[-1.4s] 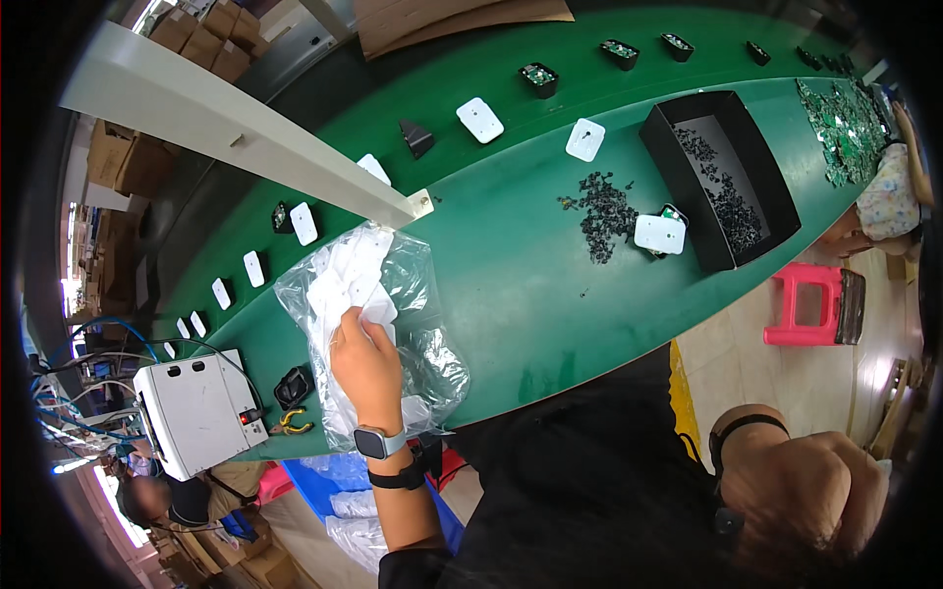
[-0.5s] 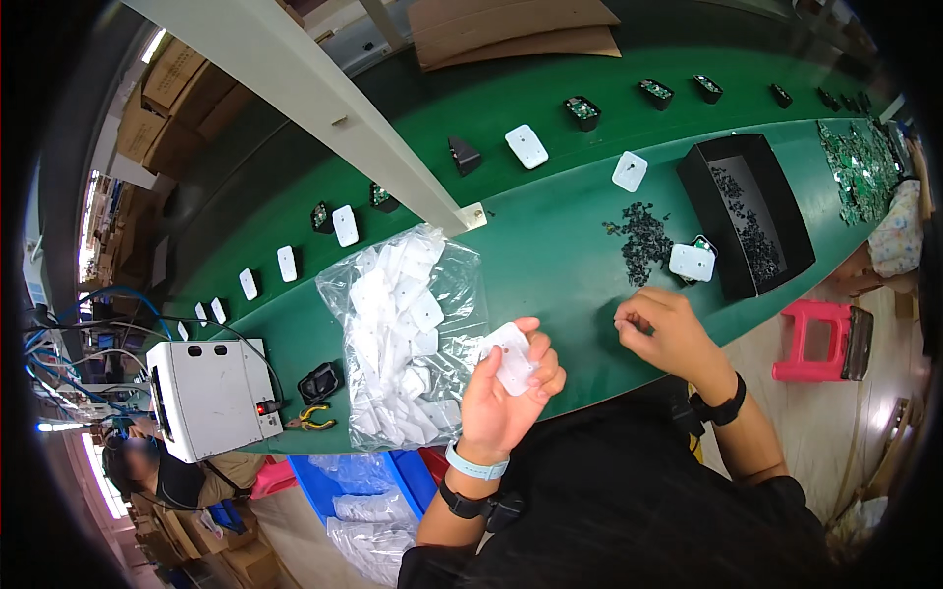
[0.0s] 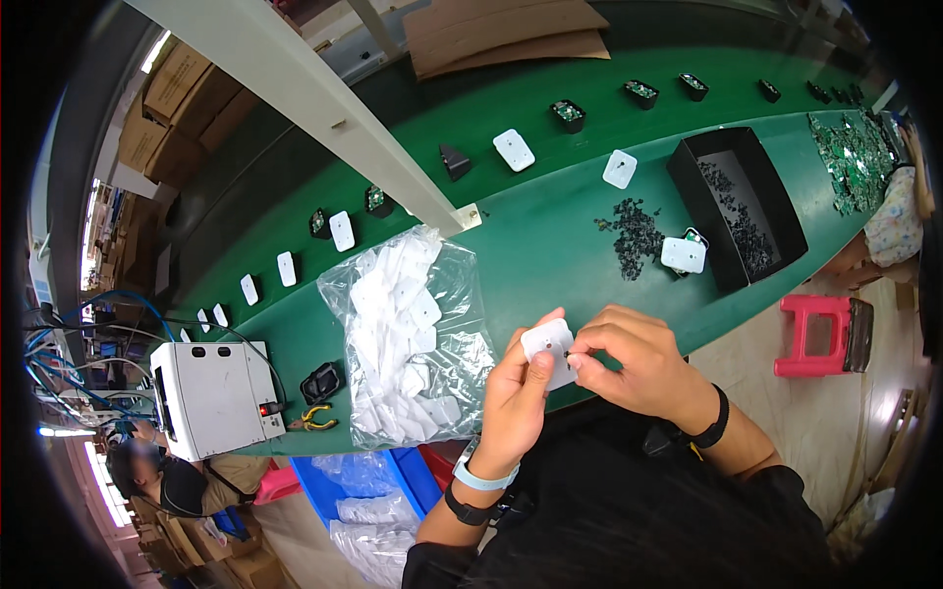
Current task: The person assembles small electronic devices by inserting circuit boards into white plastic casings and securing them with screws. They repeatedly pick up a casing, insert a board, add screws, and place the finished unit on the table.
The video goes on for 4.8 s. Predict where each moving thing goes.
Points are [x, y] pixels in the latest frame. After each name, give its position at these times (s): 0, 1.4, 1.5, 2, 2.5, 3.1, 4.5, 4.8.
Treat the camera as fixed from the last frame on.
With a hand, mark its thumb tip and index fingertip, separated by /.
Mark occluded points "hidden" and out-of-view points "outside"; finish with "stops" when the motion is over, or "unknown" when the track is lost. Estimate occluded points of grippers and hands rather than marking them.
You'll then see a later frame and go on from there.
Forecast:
white plastic cover: [548, 352] [569, 400] [549, 396] [535, 383] [535, 367] [540, 338] [582, 342] [569, 356]
black casing with circuit board: [320, 224] [320, 224] [320, 224] [320, 224] [320, 224] [320, 224] [258, 264] [460, 384]
left hand: [542, 350]/[558, 322] [561, 398]/[558, 384] [539, 395]/[535, 380] [531, 387]/[529, 374] [536, 375]/[543, 363] [529, 346]/[543, 326] [255, 273]/[255, 258] [460, 420]/[434, 356]
right hand: [575, 360]/[581, 351] [589, 410]/[591, 391] [572, 415]/[580, 400] [559, 402]/[563, 391] [554, 379]/[556, 371] [546, 362]/[534, 304] [587, 375]/[571, 295] [579, 401]/[567, 315]

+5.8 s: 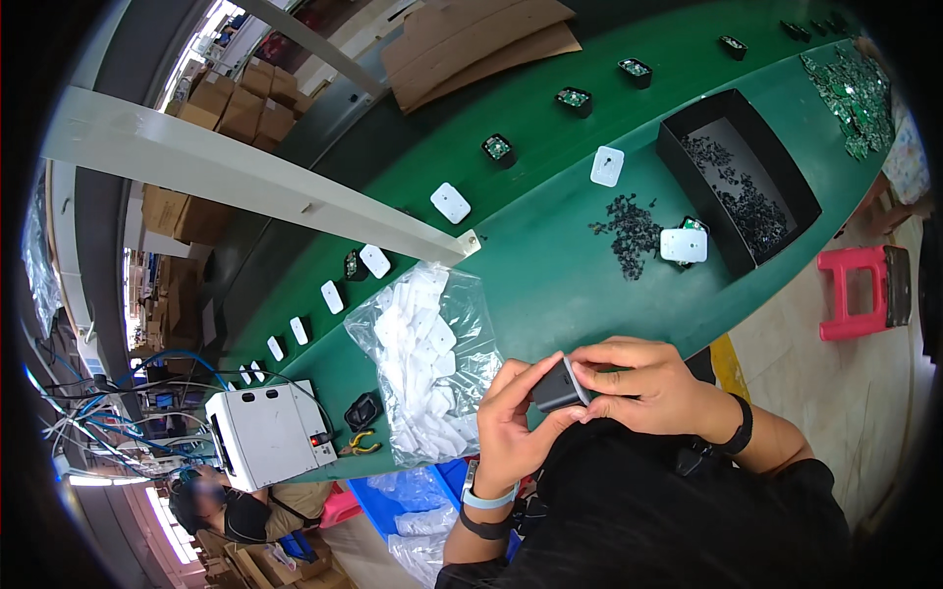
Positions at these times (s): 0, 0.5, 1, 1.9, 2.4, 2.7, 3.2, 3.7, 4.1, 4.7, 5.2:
white plastic cover: [578, 381] [546, 360] [543, 197] [482, 173] stops
black casing with circuit board: [554, 386] [524, 356] [545, 204] hidden hidden hidden hidden hidden hidden hidden hidden
white plastic cover: hidden hidden hidden [422, 321] [486, 363] [497, 366] [511, 377] [518, 378] [526, 380] [525, 378] [566, 335]
left hand: [584, 408]/[559, 354] [540, 375]/[524, 329] [570, 349]/[551, 311] [453, 337]/[439, 324] [495, 367]/[477, 347] [513, 377]/[490, 340] [540, 388]/[522, 354] [545, 390]/[530, 358] [543, 391]/[527, 353] [544, 374]/[528, 343] [461, 357]/[467, 345]
right hand: [585, 416]/[570, 374] [562, 395]/[567, 361] [563, 226]/[570, 204] [637, 233]/[638, 231] [603, 221]/[606, 218] [582, 300]/[579, 296] [558, 377]/[555, 368] [555, 379]/[557, 368] [544, 371]/[539, 348] [550, 393]/[538, 346] [588, 368]/[569, 298]

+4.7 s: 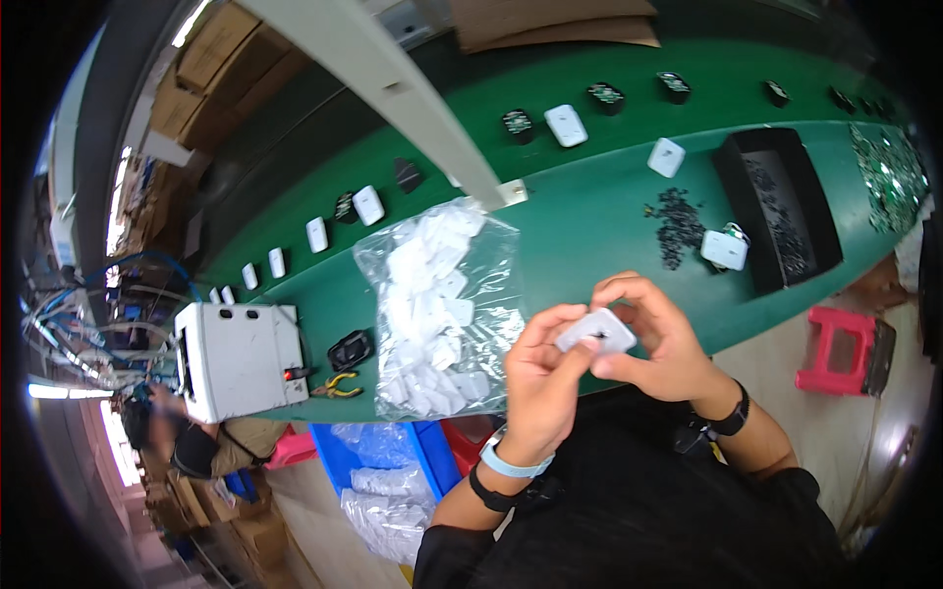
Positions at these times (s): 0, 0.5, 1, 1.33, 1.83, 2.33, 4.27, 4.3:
white plastic cover: [595, 334] [603, 294] [671, 261] [675, 239] [713, 317] [796, 344] [576, 118] [576, 118]
black casing with circuit board: [346, 208] [346, 208] [342, 210] [296, 235] [559, 370] [654, 356] hidden hidden
left hand: [590, 339]/[579, 303] [499, 306]/[506, 295] [351, 210]/[335, 217] [298, 247]/[283, 238] [537, 395]/[524, 332] [602, 387]/[609, 328] [477, 311]/[470, 292] [474, 306]/[466, 288]
right hand: [598, 359]/[597, 307] [637, 341]/[623, 268] [684, 323]/[670, 248] [671, 331]/[649, 256] [622, 388]/[603, 307] [631, 404]/[631, 330] [631, 153]/[644, 139] [641, 167]/[651, 153]

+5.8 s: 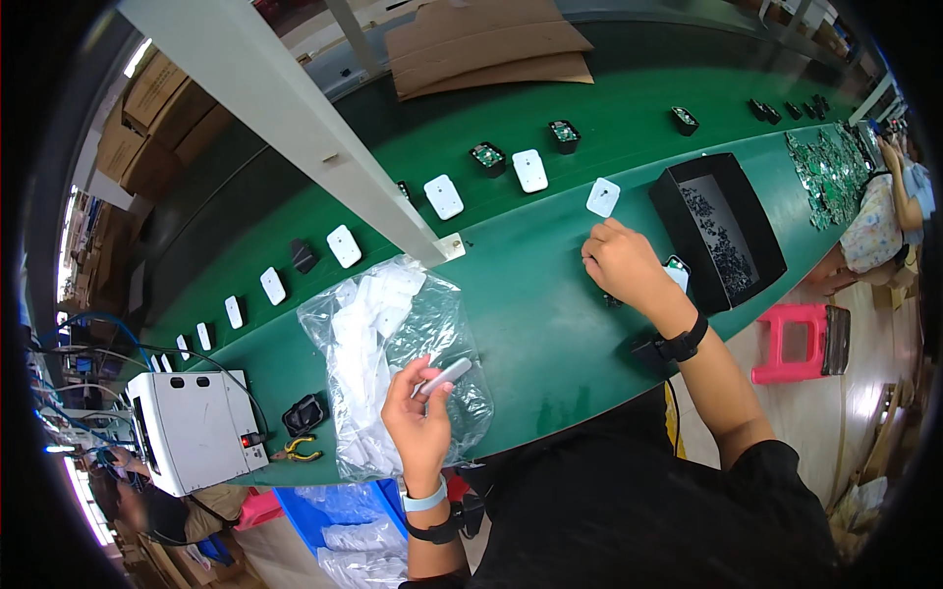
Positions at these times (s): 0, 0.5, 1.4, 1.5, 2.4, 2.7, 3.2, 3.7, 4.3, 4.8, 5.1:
white plastic cover: [445, 375] [510, 385] [556, 421] [555, 418] [547, 401] [554, 406] [556, 384] [540, 364] [530, 387] [522, 394] [533, 390]
left hand: [444, 385]/[436, 370] [501, 402]/[492, 398] [552, 399]/[560, 394] [550, 394]/[557, 390] [564, 419]/[569, 386] [570, 421]/[575, 395] [551, 394]/[555, 381] [543, 351]/[545, 338] [549, 368]/[549, 356] [528, 394]/[528, 384] [528, 402]/[530, 394]
right hand: [592, 262]/[595, 258] [591, 289]/[593, 290] [569, 390]/[570, 380] [569, 389]/[571, 381] [569, 400]/[573, 395] [576, 402]/[573, 393] [570, 397]/[574, 371] [544, 392]/[538, 370] [537, 420]/[516, 370] [541, 416]/[542, 393] [552, 399]/[547, 385]

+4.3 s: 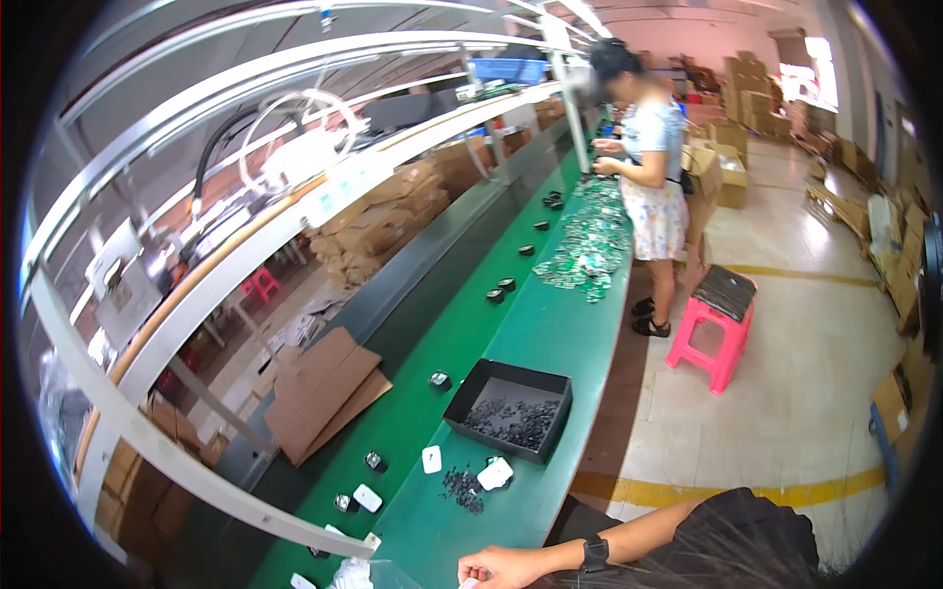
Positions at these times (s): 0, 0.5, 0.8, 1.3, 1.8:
white plastic cover: [469, 583] outside [471, 583] [451, 576] [458, 538]
black plastic casing: [274, 565] [274, 565] [274, 565] [274, 565] outside
left hand: [469, 567]/[470, 561] [472, 588]/[474, 583] outside/[481, 588] [448, 586]/[457, 570] outside
right hand: outside/[453, 579] outside/[462, 581] [479, 581]/[472, 576] outside/[428, 569] [471, 553]/[445, 520]

